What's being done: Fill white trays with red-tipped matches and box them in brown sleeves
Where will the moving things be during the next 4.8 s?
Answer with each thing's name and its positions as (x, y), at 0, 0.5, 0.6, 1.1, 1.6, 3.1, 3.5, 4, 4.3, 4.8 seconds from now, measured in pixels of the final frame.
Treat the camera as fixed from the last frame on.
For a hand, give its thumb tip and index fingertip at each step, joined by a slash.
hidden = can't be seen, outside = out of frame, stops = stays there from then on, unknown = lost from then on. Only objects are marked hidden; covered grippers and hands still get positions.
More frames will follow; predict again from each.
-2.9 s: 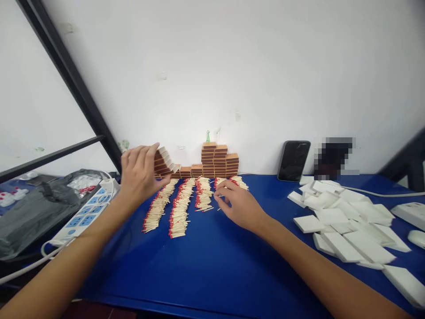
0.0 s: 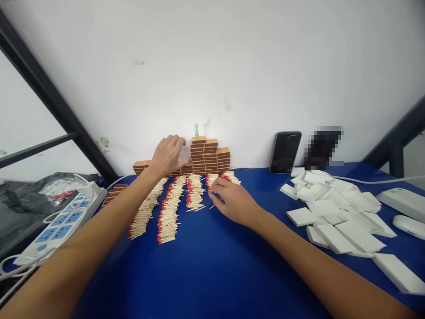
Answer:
short stack of brown sleeves: (187, 167) (187, 167) (187, 167) (187, 167) (187, 164) (188, 163) (181, 156) (134, 184) (133, 191) (129, 192)
left hand: (189, 158)/(187, 146) (197, 159)/(203, 134) (197, 158)/(202, 135) (187, 169)/(184, 158) (185, 166)/(185, 156) (185, 163)/(188, 165) (179, 159)/(181, 159) (135, 186)/(133, 180) (136, 194)/(137, 188) (171, 181)/(173, 179)
right hand: (212, 194)/(211, 198) (212, 194)/(210, 198) (212, 194)/(210, 198) (211, 195)/(210, 200) (212, 194)/(210, 198) (212, 196)/(210, 199) (212, 195)/(210, 199) (213, 198)/(212, 203) (214, 197)/(213, 201) (230, 179)/(230, 182)

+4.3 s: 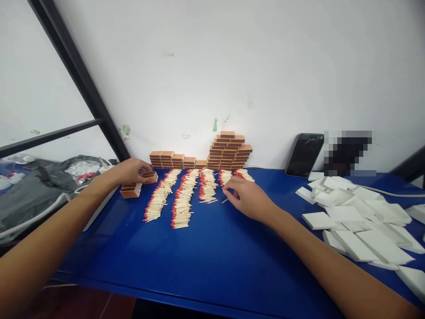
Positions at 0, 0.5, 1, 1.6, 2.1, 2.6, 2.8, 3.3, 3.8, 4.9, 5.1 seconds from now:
white matchbox tray: (305, 194) (305, 194) (307, 195) (227, 184) (213, 212) stops
left hand: (151, 180)/(151, 175) (187, 171)/(188, 169) (196, 190)/(198, 186) (208, 202)/(208, 189) (212, 221)/(206, 211) (213, 224)/(208, 212) (213, 222)/(209, 209) (212, 220)/(210, 207) (212, 217)/(210, 206) (213, 216)/(211, 204) (212, 216)/(212, 202)
right hand: (226, 190)/(225, 195) (245, 174)/(243, 178) (297, 190)/(303, 185) (232, 183)/(235, 180) (221, 208)/(227, 207) (249, 197)/(266, 198) (253, 197)/(261, 201) (246, 196)/(257, 201) (249, 199)/(254, 202) (228, 197)/(229, 200) (249, 193)/(256, 194)

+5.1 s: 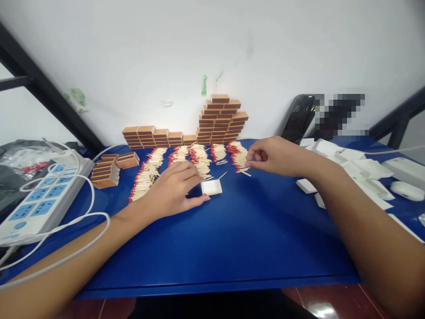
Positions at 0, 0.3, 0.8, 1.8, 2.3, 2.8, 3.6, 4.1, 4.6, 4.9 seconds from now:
red-tipped match: (246, 174) (245, 174) (224, 174) hidden hidden hidden hidden hidden hidden hidden
red-tipped match: (222, 175) (222, 175) (222, 175) (221, 180) (241, 173) (242, 174) (212, 190) hidden hidden hidden
left hand: (209, 196)/(206, 182) (209, 197)/(206, 184) (210, 198)/(205, 185) (212, 203)/(206, 191) (211, 202)/(205, 190) (210, 202)/(204, 191) (211, 199)/(204, 187) (213, 203)/(206, 193) stops
right hand: (244, 167)/(251, 167) (246, 177)/(251, 177) (229, 178)/(237, 180) (223, 176)/(227, 180) (236, 167)/(239, 170) (243, 177)/(248, 178) (221, 187)/(222, 189) (213, 198)/(213, 199) (228, 178)/(229, 181) (247, 170)/(247, 172)

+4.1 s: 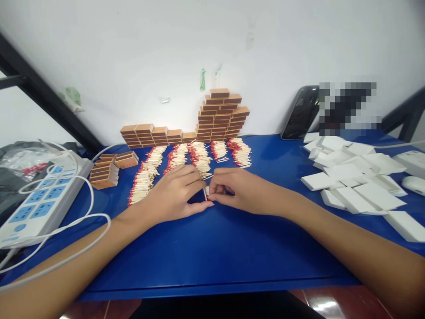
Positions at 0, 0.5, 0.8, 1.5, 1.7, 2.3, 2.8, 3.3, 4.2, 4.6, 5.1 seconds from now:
red-tipped match: hidden hidden (243, 168) (221, 177) (212, 191) hidden hidden hidden hidden hidden hidden
red-tipped match: hidden hidden hidden hidden hidden hidden (243, 166) (242, 167) (212, 187) hidden hidden
right hand: (214, 196)/(214, 198) (229, 176)/(231, 179) (249, 167)/(249, 169) (228, 177)/(231, 179) (219, 189)/(220, 192) (221, 186)/(226, 189) (247, 167)/(249, 170) (243, 168)/(247, 168) (220, 184)/(222, 187) (227, 171)/(230, 176) (243, 164)/(245, 167)

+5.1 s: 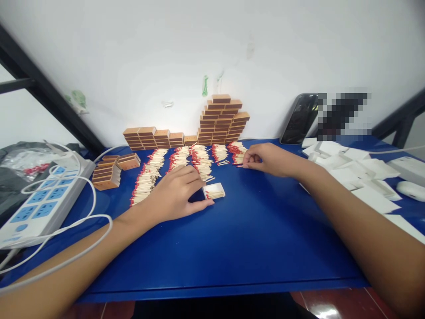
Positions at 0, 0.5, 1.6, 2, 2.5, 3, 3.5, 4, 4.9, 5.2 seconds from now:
red-tipped match: (240, 167) (237, 175) (222, 184) (213, 192) (215, 195) hidden hidden hidden hidden hidden
red-tipped match: hidden hidden hidden hidden hidden hidden hidden (243, 169) (241, 170) (230, 172)
right hand: (244, 167)/(245, 170) (238, 173)/(242, 176) (229, 183)/(233, 186) (222, 190)/(222, 192) (223, 195)/(222, 197) (243, 170)/(245, 171) (247, 168)/(249, 168) (248, 166)/(250, 169) (247, 170)/(249, 173) (237, 172)/(240, 175)

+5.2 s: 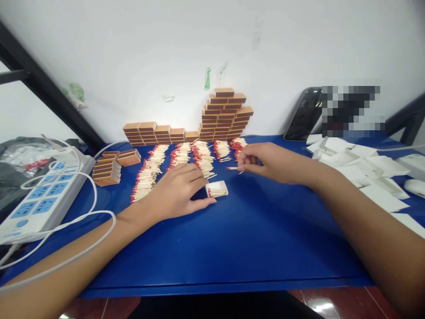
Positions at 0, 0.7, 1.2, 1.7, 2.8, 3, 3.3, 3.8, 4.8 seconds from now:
red-tipped match: (241, 172) (235, 171) (231, 171) (236, 171) (234, 171) (227, 175) (213, 176) hidden hidden
red-tipped match: hidden hidden (225, 160) (225, 160) (225, 160) (225, 160) (225, 160) (225, 161) (217, 188)
right hand: (240, 169)/(242, 172) (233, 177)/(237, 179) (237, 170)/(240, 173) (241, 161)/(242, 162) (234, 173)/(238, 174) (228, 175)/(233, 178) (220, 179)/(223, 183) (229, 161)/(226, 164) (221, 184)/(224, 186)

